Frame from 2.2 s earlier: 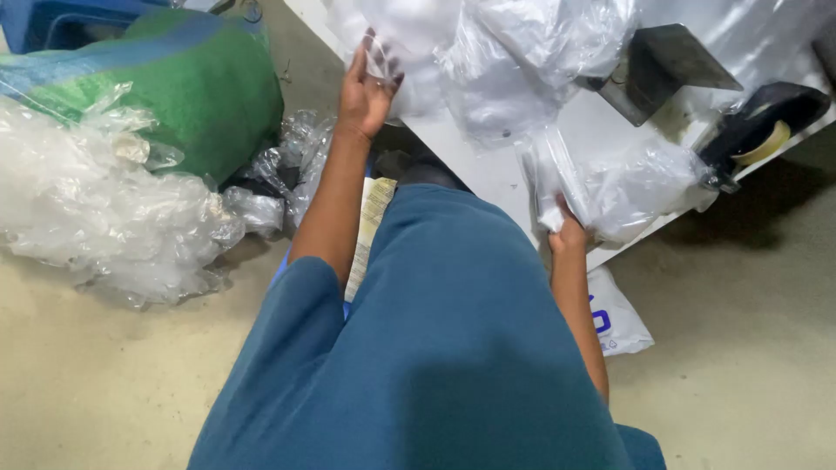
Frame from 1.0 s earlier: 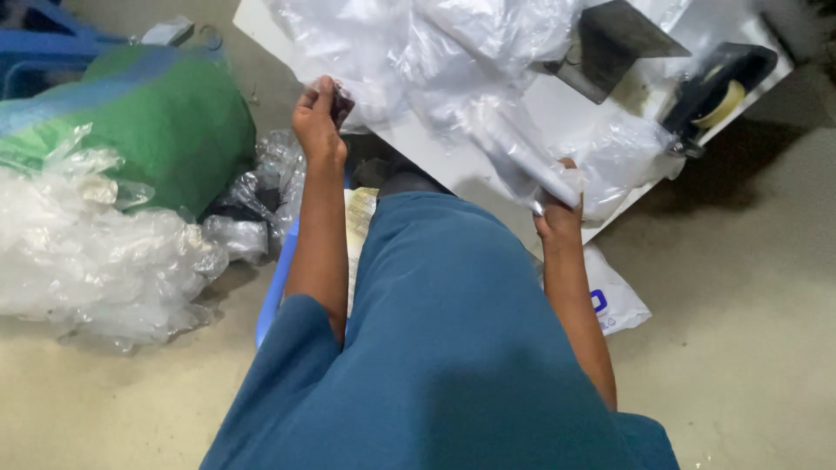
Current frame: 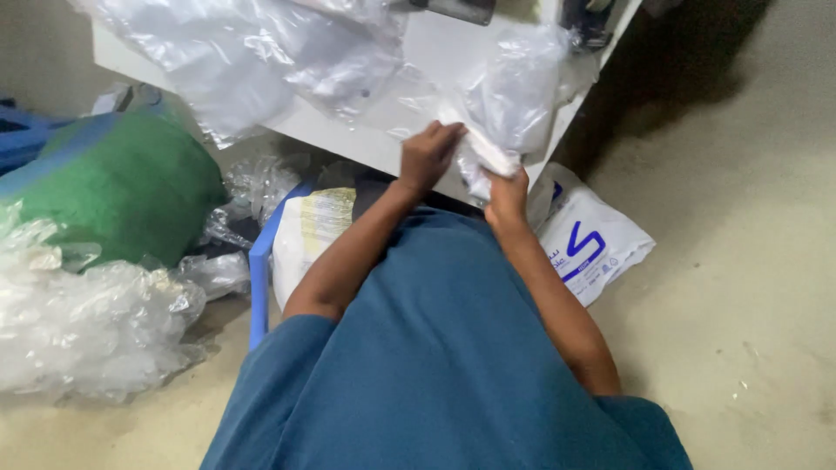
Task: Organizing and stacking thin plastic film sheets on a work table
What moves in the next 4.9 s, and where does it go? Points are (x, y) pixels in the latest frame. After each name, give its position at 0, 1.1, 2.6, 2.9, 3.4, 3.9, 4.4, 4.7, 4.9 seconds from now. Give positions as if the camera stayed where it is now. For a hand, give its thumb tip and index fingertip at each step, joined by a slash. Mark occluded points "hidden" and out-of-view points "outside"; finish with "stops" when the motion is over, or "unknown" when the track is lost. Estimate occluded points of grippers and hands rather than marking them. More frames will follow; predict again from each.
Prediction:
folded stack of clear plastic sheets: (481, 146) (476, 24) (476, 24) (476, 24) (476, 24) (476, 24) (476, 24) hidden hidden
stack of clear plastic sheets: (333, 63) (328, 24) (372, 89) (333, 7) outside outside stops
stack of translucent plastic sheets: hidden hidden hidden hidden hidden outside outside (414, 61) (360, 106)
bundle of thin plastic film sheets: hidden hidden hidden hidden outside outside outside (577, 28) (473, 48)
left hand: (461, 136)/(463, 127) (287, 3)/(293, 30) (335, 73)/(300, 39) (316, 12)/(313, 8) outside outside outside (385, 48)/(388, 36) (367, 25)/(357, 17)
right hand: (470, 165)/(499, 145) (473, 100)/(483, 83) (360, 89)/(383, 77) (318, 49)/(342, 17) outside outside outside (642, 81)/(667, 64) (550, 46)/(562, 14)

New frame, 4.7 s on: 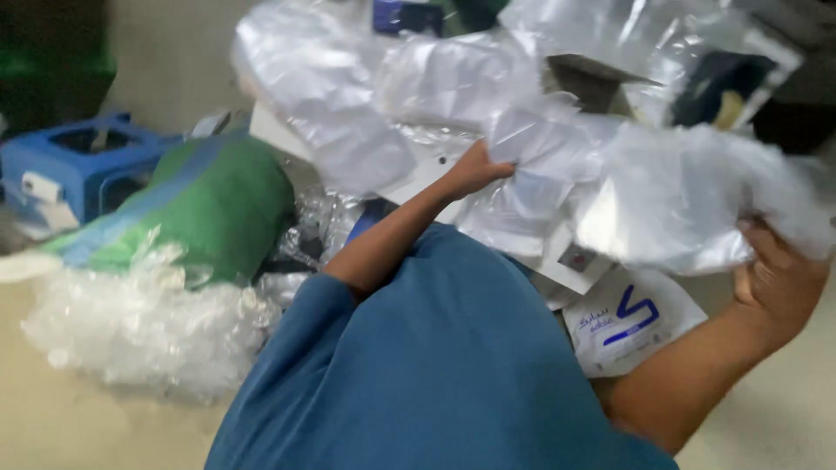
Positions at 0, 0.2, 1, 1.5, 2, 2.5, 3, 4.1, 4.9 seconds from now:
stack of translucent plastic sheets: (529, 176) (620, 187) stops
bundle of thin plastic film sheets: (692, 196) (585, 176) (300, 57) (253, 63) (344, 17) (338, 82) (260, 74) hidden (532, 251)
pile of crinkled clear plastic bags: (320, 91) (320, 91) (353, 111) (310, 110) (395, 104) (370, 170) (318, 159) (319, 95) (319, 95)
left hand: (512, 171)/(514, 159) (495, 145)/(480, 126) (330, 71)/(301, 81) (294, 131)/(297, 114) (333, 150)/(352, 152) (210, 178)/(250, 196) (258, 174)/(280, 178) (419, 127)/(409, 117) (497, 292)/(493, 275)
right hand: (737, 228)/(764, 222) (650, 173)/(666, 147) (335, 81)/(364, 41) (307, 85)/(306, 60) (375, 134)/(403, 101) (407, 114)/(407, 103) (314, 90)/(311, 49) (550, 207)/(558, 204) (531, 272)/(548, 218)

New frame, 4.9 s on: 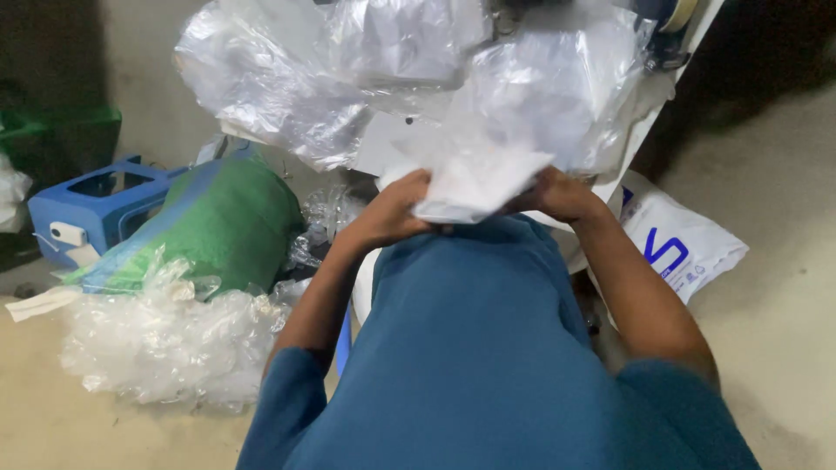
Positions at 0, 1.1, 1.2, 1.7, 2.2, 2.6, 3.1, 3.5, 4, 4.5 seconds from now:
bundle of thin plastic film sheets: (473, 176) (386, 115) (386, 118) (472, 106) (475, 128) (479, 123) (487, 124) (489, 130) (499, 122) (511, 136)
left hand: (449, 227)/(443, 212) (389, 112)/(390, 120) (394, 124)/(391, 124) (328, 163)/(331, 155) (331, 125)/(322, 130) (332, 123)/(327, 129) (399, 144)/(401, 141) (393, 135)/(399, 135) (385, 108)/(381, 117) (425, 93)/(435, 114)
right hand: (494, 210)/(506, 155) (431, 147)/(442, 109) (431, 154)/(440, 104) (451, 130)/(473, 106) (456, 141)/(481, 120) (459, 139)/(483, 119) (470, 144)/(479, 115) (467, 139)/(487, 110) (479, 137)/(503, 122) (494, 148)/(513, 127)

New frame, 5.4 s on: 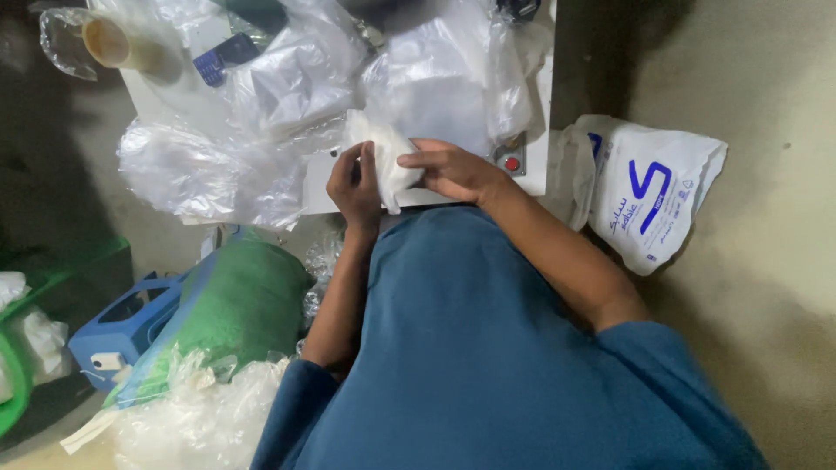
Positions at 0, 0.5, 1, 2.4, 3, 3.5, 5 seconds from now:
stack of translucent plastic sheets: (438, 102) (438, 102) (423, 62) (367, 130) (417, 97) (374, 144) (395, 145)
bundle of thin plastic film sheets: (383, 154) (414, 188) (425, 169) hidden (427, 157) hidden hidden
left hand: (372, 149)/(372, 145) (393, 133)/(394, 133) (435, 89)/(428, 96) (367, 138)/(358, 137) (390, 178)/(387, 178) (369, 170)/(359, 140) (287, 181)/(279, 183)
right hand: (399, 160)/(387, 148) (438, 165)/(437, 161) (456, 79)/(478, 77) (389, 145)/(397, 138) (429, 126)/(449, 105) (398, 152)/(400, 126) (408, 160)/(431, 139)

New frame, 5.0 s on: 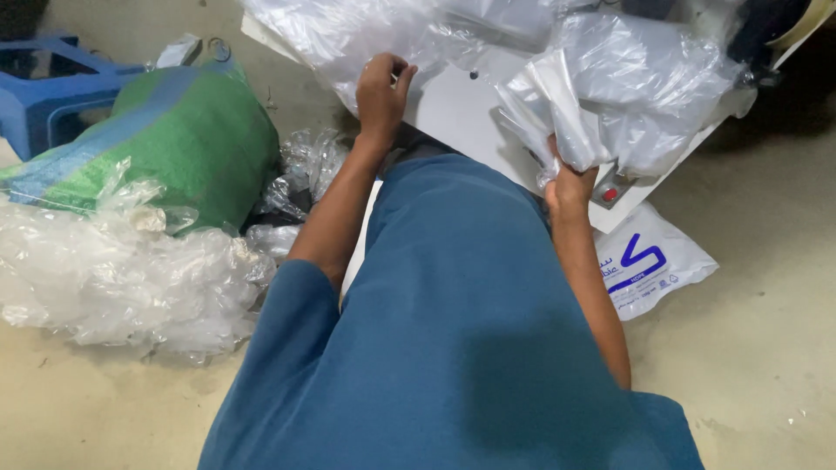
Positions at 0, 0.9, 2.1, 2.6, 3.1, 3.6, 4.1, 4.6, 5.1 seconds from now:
stack of translucent plastic sheets: (551, 115) (539, 115) (600, 164) (597, 127) (649, 80) (660, 69) stops
stack of translucent plastic sheets: hidden hidden hidden hidden hidden outside outside (572, 62) (523, 86)
bundle of thin plastic film sheets: hidden hidden hidden hidden hidden outside outside outside (629, 179)
left hand: (414, 72)/(404, 68) (396, 40)/(390, 52) (608, 158)/(605, 153) (646, 171)/(645, 164) (653, 115)/(668, 90) outside outside (571, 56)/(566, 25) (604, 177)/(620, 91)
right hand: (552, 138)/(578, 130) (552, 143)/(574, 131) (594, 183)/(601, 172) (626, 160)/(615, 158) (683, 85)/(674, 94) outside/(749, 3) outside outside (664, 240)/(656, 216)

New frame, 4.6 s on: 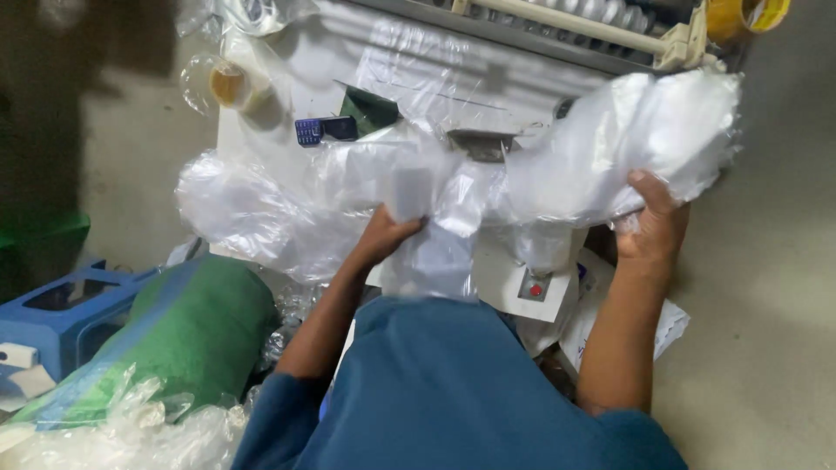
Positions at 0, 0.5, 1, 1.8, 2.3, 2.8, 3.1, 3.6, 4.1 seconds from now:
stack of translucent plastic sheets: (434, 222) (405, 246) stops
bundle of thin plastic film sheets: (627, 144) (475, 311) (474, 312) (439, 262) (468, 247) (487, 255) (498, 264) (471, 265) (378, 257)
left hand: (423, 225)/(417, 203) (457, 315)/(435, 260) (463, 336)/(448, 303) (417, 267)/(422, 269) (331, 246)/(325, 249) (342, 249)/(339, 253) (352, 252)/(351, 254) (314, 255)/(314, 249) (317, 239)/(322, 247)
right hand: (626, 176)/(662, 152) (513, 355)/(509, 333) (509, 312)/(480, 295) (433, 282)/(437, 261) (454, 269)/(468, 249) (470, 272)/(486, 252) (484, 284)/(496, 265) (453, 280)/(468, 261) (370, 277)/(379, 269)

